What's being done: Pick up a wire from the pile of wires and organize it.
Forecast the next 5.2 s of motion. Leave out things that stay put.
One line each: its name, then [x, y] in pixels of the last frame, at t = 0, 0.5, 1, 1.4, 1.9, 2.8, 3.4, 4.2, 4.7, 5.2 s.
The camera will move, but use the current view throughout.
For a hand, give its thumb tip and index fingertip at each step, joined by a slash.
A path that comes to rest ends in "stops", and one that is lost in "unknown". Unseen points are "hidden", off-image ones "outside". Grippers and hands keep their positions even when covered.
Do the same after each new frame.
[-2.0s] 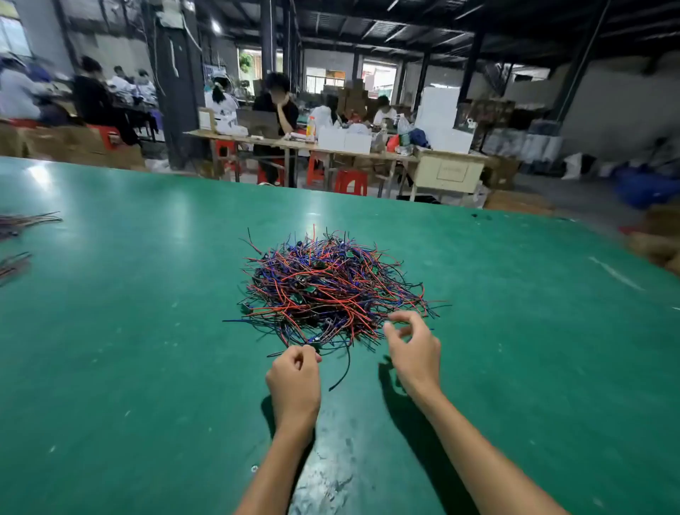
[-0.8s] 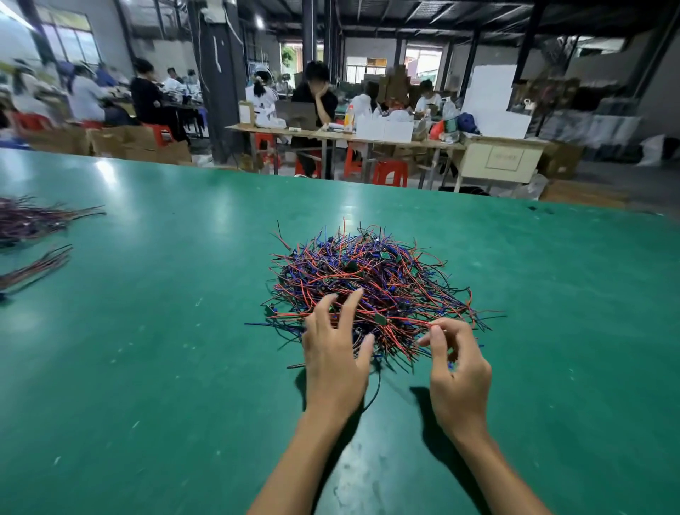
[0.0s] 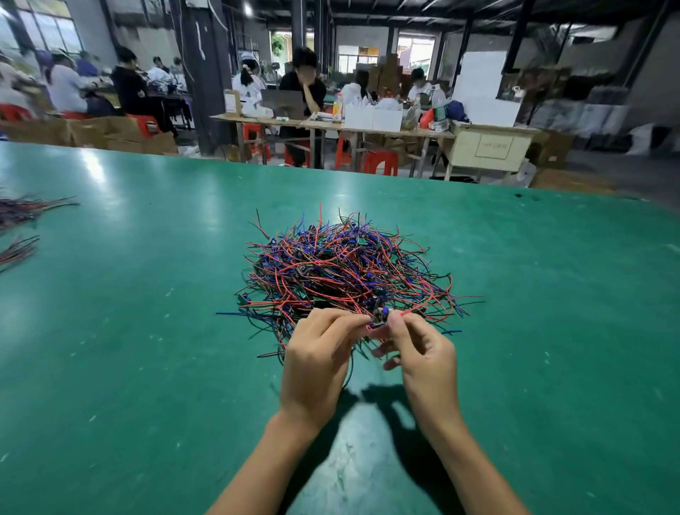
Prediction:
wire assembly with small circuit board: [379, 316] [380, 322] [398, 338] [376, 356] [364, 360] [367, 380] [361, 376] [353, 379] [347, 368] [354, 384]
left hand: [358, 326]/[361, 318] [377, 337]/[375, 324] [370, 326]/[385, 335] [392, 355]/[391, 344] [381, 344]/[386, 351] [389, 364]/[397, 376] [382, 358]/[387, 374] [381, 358]/[384, 375] [369, 355]/[378, 362] [380, 364]/[386, 377]
right hand: [390, 312]/[378, 325] [388, 318]/[384, 316] [400, 319]/[390, 312] [392, 322]/[376, 324] [380, 329]/[367, 330] [411, 321]/[398, 316] [419, 318]/[405, 315] [431, 314]/[416, 314] [381, 345]/[368, 355] [418, 341]/[419, 336]

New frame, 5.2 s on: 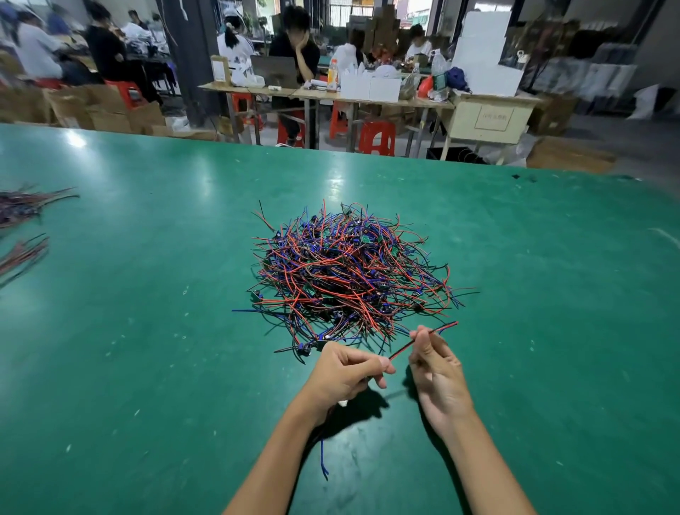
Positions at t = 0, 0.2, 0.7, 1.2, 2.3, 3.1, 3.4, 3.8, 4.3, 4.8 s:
wire assembly with small circuit board: [363, 377] [360, 377] [366, 347] [357, 328] [389, 349] [399, 345] [403, 359] [426, 369] [390, 379] [385, 373]
left hand: [386, 359]/[391, 370] [384, 361]/[390, 370] [367, 341]/[387, 333] [363, 331]/[352, 321] [383, 347]/[381, 348] [352, 330]/[350, 331] [278, 300]/[318, 305] [359, 340]/[396, 345] [392, 362]/[399, 368] [390, 358]/[393, 361]
right hand: [419, 338]/[420, 335] [425, 337]/[431, 329] [423, 329]/[419, 321] [387, 340]/[383, 341] [413, 339]/[406, 326] [424, 341]/[428, 326] [422, 348]/[419, 327] [424, 347]/[415, 320] [393, 349]/[386, 341] [397, 351]/[388, 350]

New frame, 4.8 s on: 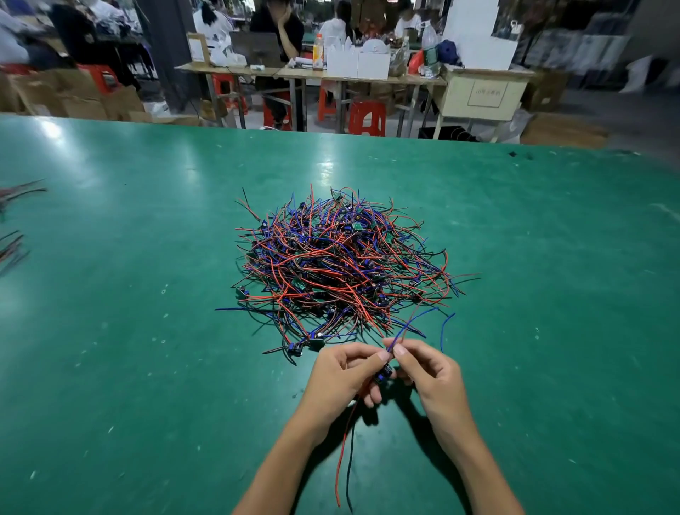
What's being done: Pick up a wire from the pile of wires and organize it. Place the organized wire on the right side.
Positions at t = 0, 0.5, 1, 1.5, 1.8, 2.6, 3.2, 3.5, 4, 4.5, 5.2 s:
wire assembly with small circuit board: [384, 373] [384, 366] [387, 368] [390, 371] [394, 377] [395, 380] [535, 301] [529, 306] [519, 306] [524, 313] [524, 313]
wire assembly with small circuit board: [416, 298] [416, 298] [416, 298] [416, 298] [416, 298] [416, 298] [416, 298] [416, 298] [416, 298] [416, 298] [409, 328]
left hand: [388, 356]/[391, 360] [383, 351]/[387, 354] [385, 356]/[387, 354] [389, 358]/[398, 360] [391, 360]/[402, 372] [401, 370]/[408, 375] [382, 337]/[400, 340] [371, 332]/[396, 344] [372, 336]/[396, 348] [374, 340]/[397, 350] [398, 343]/[409, 334]
right hand: [395, 349]/[386, 348] [397, 347]/[394, 356] [398, 345]/[397, 361] [395, 348]/[383, 346] [391, 346]/[380, 354] [428, 325]/[402, 325] [534, 255]/[511, 257] [502, 293]/[521, 285] [494, 281]/[501, 274] [435, 289]/[435, 281] [422, 335]/[425, 323]

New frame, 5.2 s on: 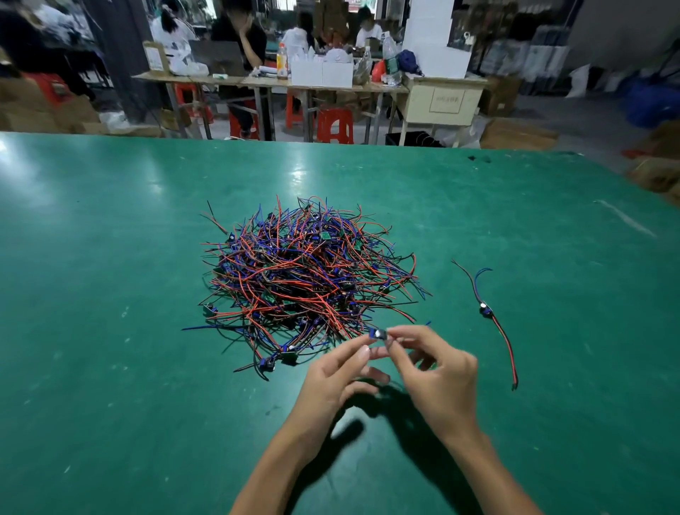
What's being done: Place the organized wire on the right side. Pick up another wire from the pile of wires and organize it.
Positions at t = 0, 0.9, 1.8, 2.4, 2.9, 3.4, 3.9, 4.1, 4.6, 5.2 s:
wire assembly with small circuit board: [377, 334] [193, 292] [133, 330] [120, 338] stops
wire assembly with small circuit board: [210, 311] [210, 311] [210, 311] [205, 318] [197, 305] [257, 327] [129, 357] stops
wire assembly with small circuit board: hidden hidden hidden hidden hidden hidden hidden hidden [252, 343] [346, 363]
left hand: [367, 350]/[379, 340] [191, 267]/[170, 257] [173, 313]/[168, 298] [212, 319]/[213, 314] [232, 294]/[230, 290] [271, 297]/[284, 294] [139, 354]/[136, 344] [191, 344]/[187, 311] [247, 328]/[255, 358] [416, 399]/[391, 397]
right hand: [390, 341]/[393, 329] [400, 367]/[411, 333] [391, 373]/[391, 349] [390, 372]/[388, 351] [389, 373]/[386, 357] [393, 374]/[387, 360] [393, 377]/[383, 366] [392, 376]/[382, 368] [392, 375]/[383, 373] [377, 378]/[369, 365]

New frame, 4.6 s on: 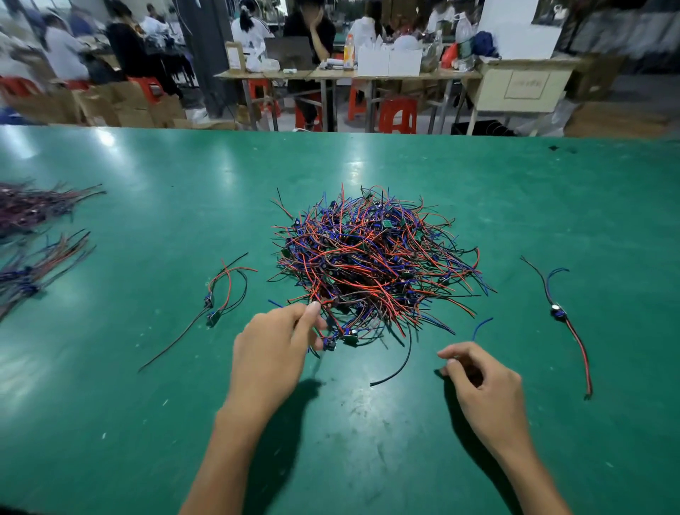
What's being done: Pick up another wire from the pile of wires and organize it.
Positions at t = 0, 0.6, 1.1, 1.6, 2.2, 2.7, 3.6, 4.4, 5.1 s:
wire assembly with small circuit board: [317, 315] [405, 345] [445, 347] [332, 277] [198, 298] stops
loose blue wire: [278, 306] [278, 306] [278, 306] [278, 306] [278, 306] [295, 326] [233, 297] stops
wire assembly with small circuit board: [351, 339] [351, 339] [351, 339] [351, 339] [351, 339] [351, 339] [361, 345] [423, 347] [233, 234]
left hand: [313, 302]/[318, 330] [477, 385]/[449, 382] [413, 345]/[412, 353] [349, 279]/[350, 268] [274, 312]/[271, 293] [293, 333]/[284, 348] [368, 352]/[364, 335] [382, 354]/[373, 343] [209, 265]/[213, 258]
right hand: [448, 365]/[439, 362] [434, 364]/[426, 351] [493, 335]/[468, 337] [467, 353]/[461, 323] [468, 350]/[453, 329] [467, 353]/[454, 339] [458, 358]/[446, 348] [434, 336]/[440, 320] [432, 343]/[423, 325]

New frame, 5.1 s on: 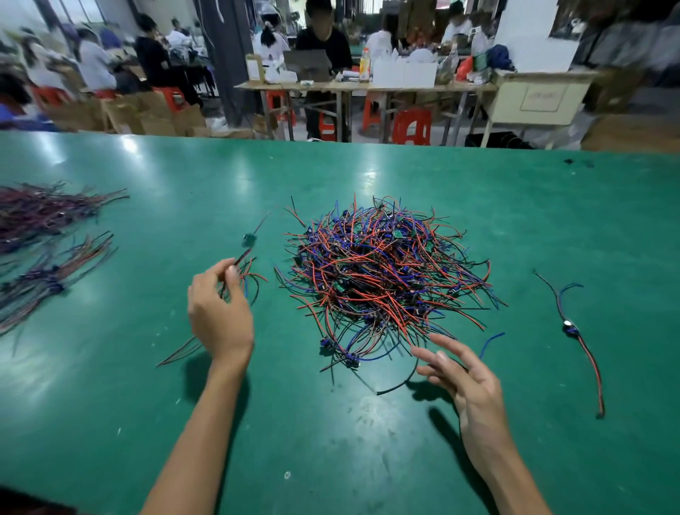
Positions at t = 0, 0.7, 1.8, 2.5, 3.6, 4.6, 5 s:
wire assembly with small circuit board: [249, 241] [217, 289] stops
wire assembly with small circuit board: [353, 361] [366, 363] [429, 357] [445, 352] [263, 274] stops
left hand: [225, 270]/[229, 263] [360, 364]/[367, 353] [370, 358]/[374, 338] [439, 390]/[433, 393] [264, 318]/[267, 297] [247, 298]/[244, 287] [327, 345]/[331, 339]
right hand: [440, 354]/[431, 336] [390, 362]/[391, 357] [425, 358]/[430, 338] [445, 357]/[447, 333] [448, 364]/[438, 339] [460, 354]/[453, 358] [455, 355]/[448, 358]

